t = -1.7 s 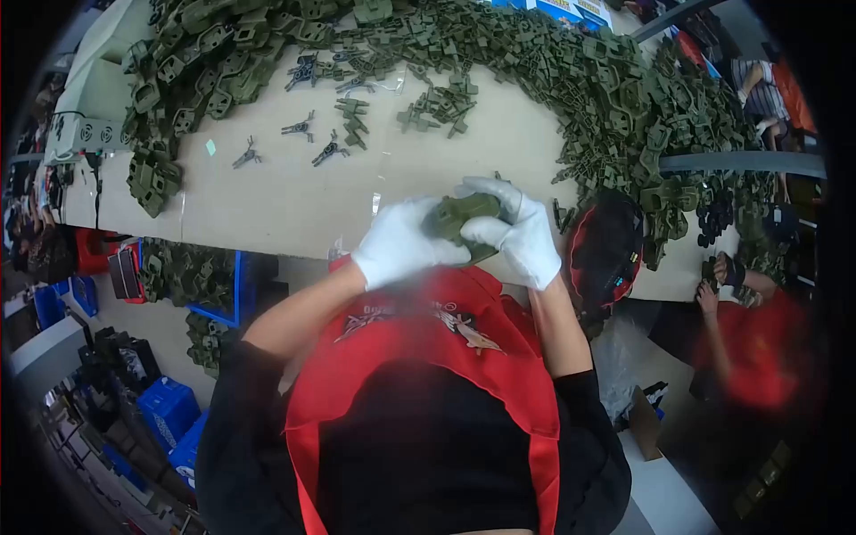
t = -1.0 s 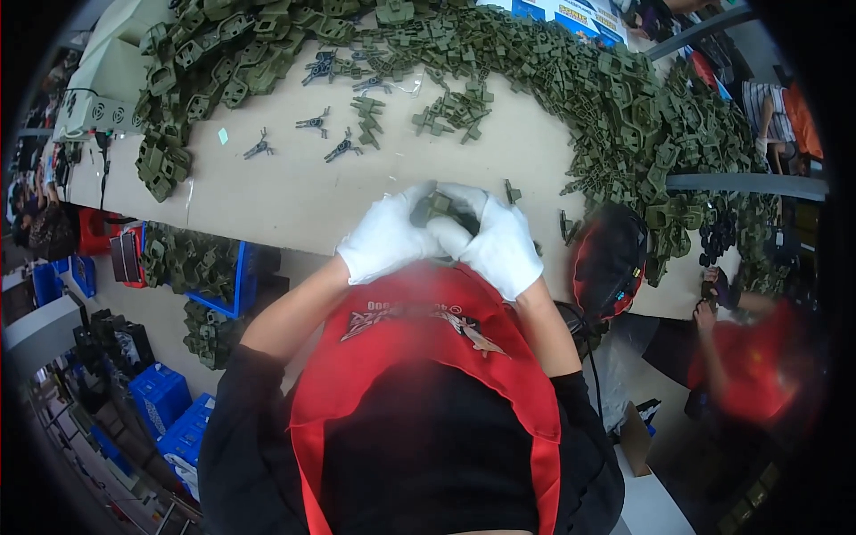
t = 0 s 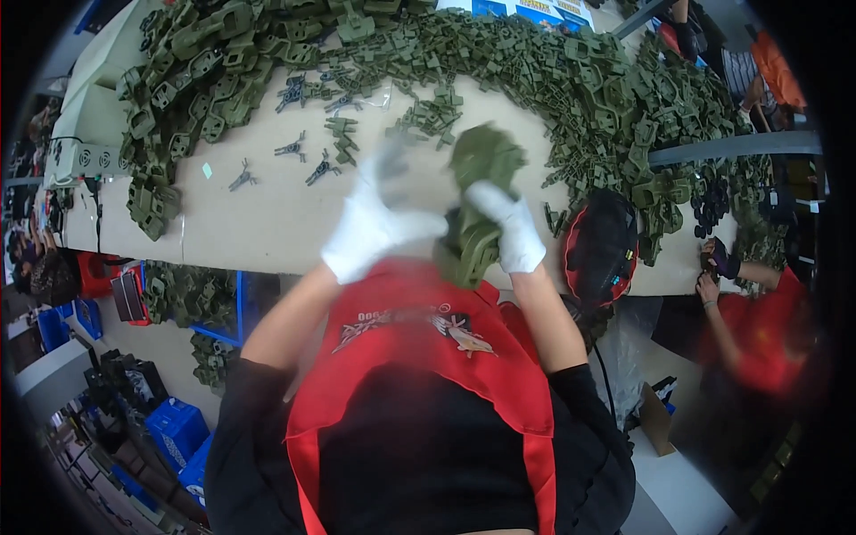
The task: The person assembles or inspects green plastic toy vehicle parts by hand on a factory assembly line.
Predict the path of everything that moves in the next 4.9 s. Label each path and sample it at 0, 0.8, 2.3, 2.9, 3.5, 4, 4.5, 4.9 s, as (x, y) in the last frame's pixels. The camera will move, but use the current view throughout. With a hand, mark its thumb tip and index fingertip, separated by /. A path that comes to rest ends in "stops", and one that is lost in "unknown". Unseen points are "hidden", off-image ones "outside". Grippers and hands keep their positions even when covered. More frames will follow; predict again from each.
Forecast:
green toy vehicle body: (477, 203) (469, 232) hidden hidden hidden hidden hidden hidden
green toy vehicle chassis: hidden hidden (236, 110) (355, 179) (395, 147) (413, 174) (370, 216) (380, 196)
green toy vehicle shell: hidden hidden (232, 111) (344, 176) (391, 140) (416, 166) (438, 192) (466, 173)
left hand: (441, 226)/(398, 144) (453, 259)/(447, 219) (234, 128)/(206, 129) (318, 191)/(302, 175) (422, 181)/(422, 155) (432, 221)/(395, 161) (336, 203)/(371, 190) (389, 177)/(397, 171)
right hand: (470, 197)/(463, 183) (462, 283)/(467, 196) (453, 204)/(451, 205) (418, 186)/(411, 127) (420, 222)/(439, 175) (422, 224)/(428, 183) (443, 196)/(462, 179) (475, 184)/(482, 177)

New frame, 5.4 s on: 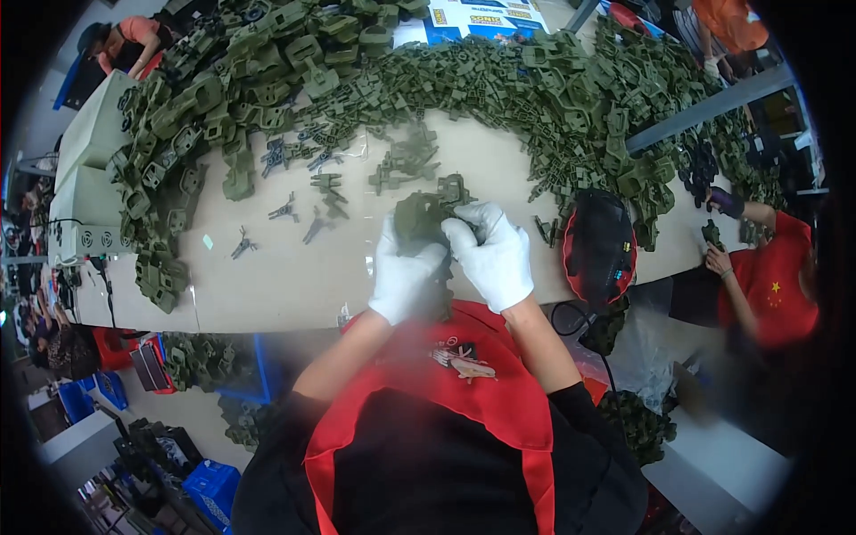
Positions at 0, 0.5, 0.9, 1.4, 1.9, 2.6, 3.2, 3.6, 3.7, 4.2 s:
green toy vehicle chassis: (421, 241) (423, 243) (408, 257) (390, 247) (388, 261) (396, 270) (371, 252) (377, 250) (378, 248) (383, 233)
green toy vehicle shell: (453, 194) (453, 194) (453, 194) (453, 194) (453, 194) (453, 194) (451, 216) (452, 220) (455, 221) (407, 235)
small green plastic piece: (544, 230) (544, 230) (544, 230) (506, 217) (424, 290) (424, 294) hidden hidden hidden hidden
left hand: (445, 245)/(427, 210) (439, 249)/(426, 215) (418, 255)/(412, 223) (397, 248)/(399, 231) (401, 266)/(396, 252) (403, 292)/(416, 278) (357, 241)/(373, 229) (355, 242)/(375, 224) (351, 242)/(378, 222) (359, 252)/(390, 207)
right hand: (451, 223)/(459, 215) (444, 223)/(454, 218) (437, 227)/(440, 219) (498, 230)/(499, 220) (430, 299)/(439, 289) (428, 303)/(433, 299) (450, 212)/(465, 215) (453, 217)/(471, 204) (457, 219)/(469, 205) (430, 228)/(423, 201)

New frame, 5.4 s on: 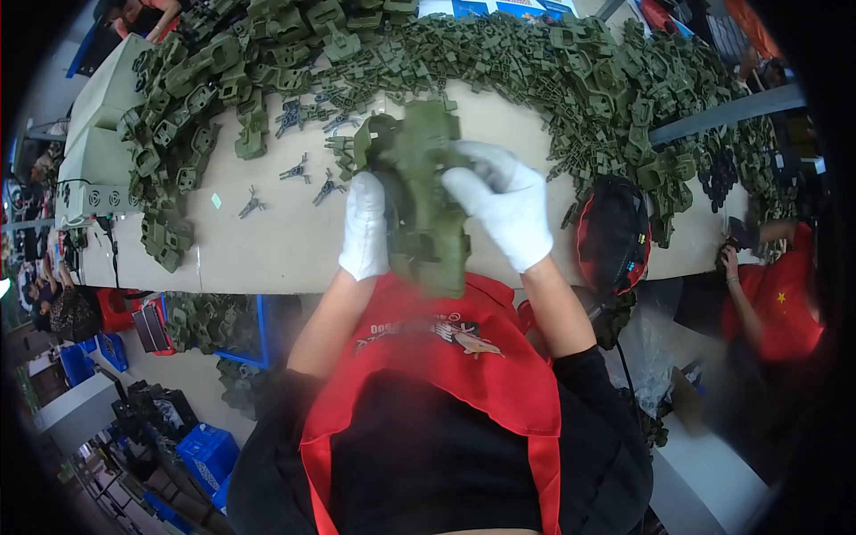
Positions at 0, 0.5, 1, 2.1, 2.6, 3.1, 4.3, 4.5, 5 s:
green toy vehicle chassis: (395, 198) (405, 219) (407, 211) (448, 272) (446, 277) (463, 233) (438, 265) (454, 275) (472, 268)
green toy vehicle shell: (431, 198) (417, 208) (414, 201) (458, 260) (452, 267) (469, 226) (441, 263) (458, 273) (475, 268)
left hand: (361, 178)/(410, 157) (380, 217)/(423, 172) (382, 202)/(425, 164) (446, 294)/(440, 231) (458, 307)/(440, 254) (433, 256)/(392, 195) (443, 271)/(449, 236) (427, 284)/(434, 249) (440, 285)/(458, 245)
right hand: (455, 176)/(452, 147) (442, 192)/(432, 170) (433, 180)/(425, 156) (480, 288)/(460, 220) (465, 302)/(458, 247) (492, 210)/(490, 183) (453, 291)/(447, 253) (474, 311)/(469, 279) (502, 310)/(506, 248)

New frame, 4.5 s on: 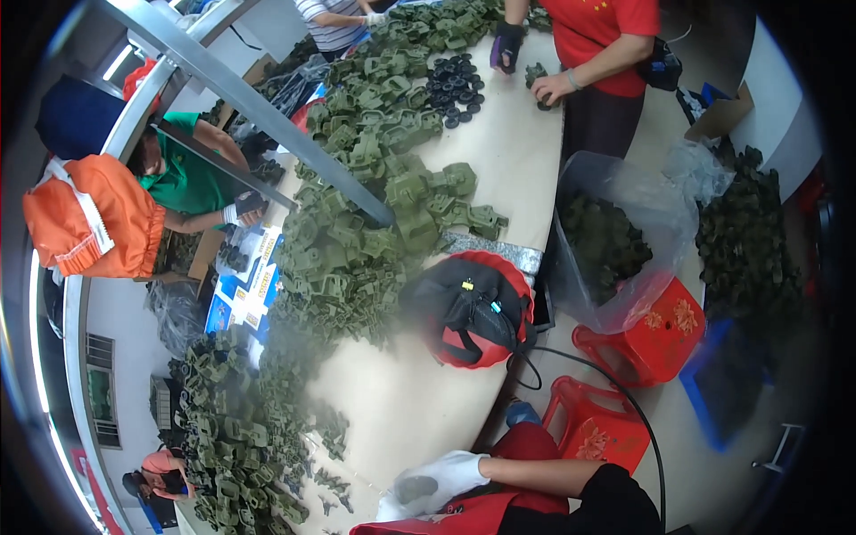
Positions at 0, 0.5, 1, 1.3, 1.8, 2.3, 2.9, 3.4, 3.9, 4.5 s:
green toy vehicle chassis: (415, 491) (422, 474) (402, 466) (394, 456) (401, 439) (391, 444) (381, 432) (393, 444) (400, 466) (394, 463)
green toy vehicle shell: (415, 488) (421, 473) (402, 465) (394, 454) (398, 436) (387, 442) (377, 427) (393, 441) (399, 463) (393, 461)
left hand: (422, 503)/(408, 479) (439, 487)/(420, 457) (408, 467)/(381, 444) (403, 456)/(376, 439) (406, 437)/(381, 425) (386, 436)/(367, 427) (393, 456)/(394, 441) (421, 459)/(415, 442) (398, 471)/(389, 451) (383, 459)/(375, 441)
right hand: (422, 512)/(406, 496) (436, 494)/(397, 461) (410, 480)/(391, 457) (409, 465)/(399, 450) (398, 448)/(392, 434) (381, 456)/(384, 439) (353, 429)/(359, 413) (357, 416)/(359, 401) (364, 455)/(360, 433) (361, 444)/(361, 425)

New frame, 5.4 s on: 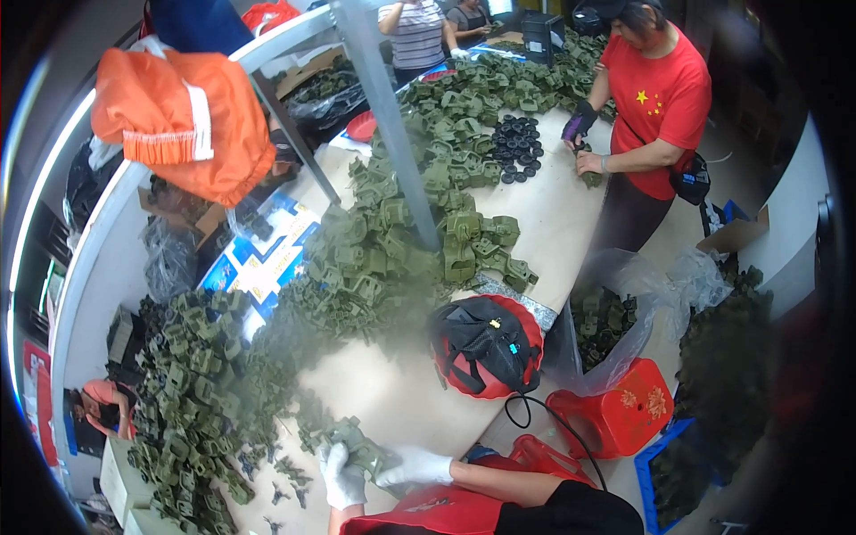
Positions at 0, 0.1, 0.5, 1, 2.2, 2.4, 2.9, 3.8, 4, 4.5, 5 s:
green toy vehicle chassis: (364, 455) (367, 455) (354, 312) hidden hidden hidden hidden hidden hidden hidden hidden
green toy vehicle shell: (364, 452) (366, 452) (353, 310) hidden hidden hidden hidden hidden hidden hidden hidden
green toy vehicle chassis: hidden hidden hidden hidden (326, 507) (328, 467) (347, 477) (316, 468) (325, 464) (302, 501) (313, 506)
green toy vehicle shell: hidden hidden hidden hidden (330, 506) (327, 464) (346, 475) (320, 470) (328, 465) (369, 437) (362, 441)
left hand: (340, 449)/(337, 429) (340, 447)/(341, 427) (342, 473)/(336, 468) (331, 512)/(323, 515) (310, 513)/(299, 492) (333, 483)/(304, 467) (360, 494)/(322, 469) (299, 464)/(309, 451) (334, 475)/(316, 463) (311, 523)/(307, 486) (282, 499)/(310, 487)
right hand: (378, 481)/(373, 459) (378, 480)/(374, 465) (354, 315)/(354, 320) (385, 257)/(386, 258) (351, 505)/(335, 487) (350, 480)/(339, 463) (369, 486)/(361, 474) (334, 469)/(331, 457) (349, 481)/(342, 462) (383, 448)/(380, 430) (384, 336)/(393, 314)

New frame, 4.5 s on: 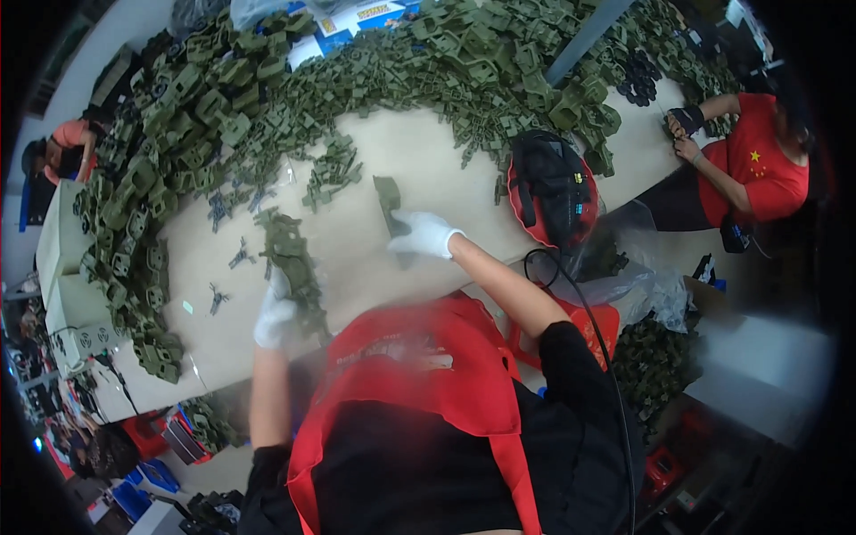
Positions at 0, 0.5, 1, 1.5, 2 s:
green toy vehicle chassis: (293, 272) (303, 281) (298, 294) (314, 290) (83, 232)
left hand: (298, 305)/(301, 252) (266, 263)/(308, 254) (270, 283)/(296, 260) (280, 264)/(306, 247) (58, 364)/(34, 369)
right hand: (404, 237)/(404, 217) (461, 125)/(480, 112) (445, 180)/(474, 164) (502, 275)/(463, 238) (545, 221)/(550, 183)

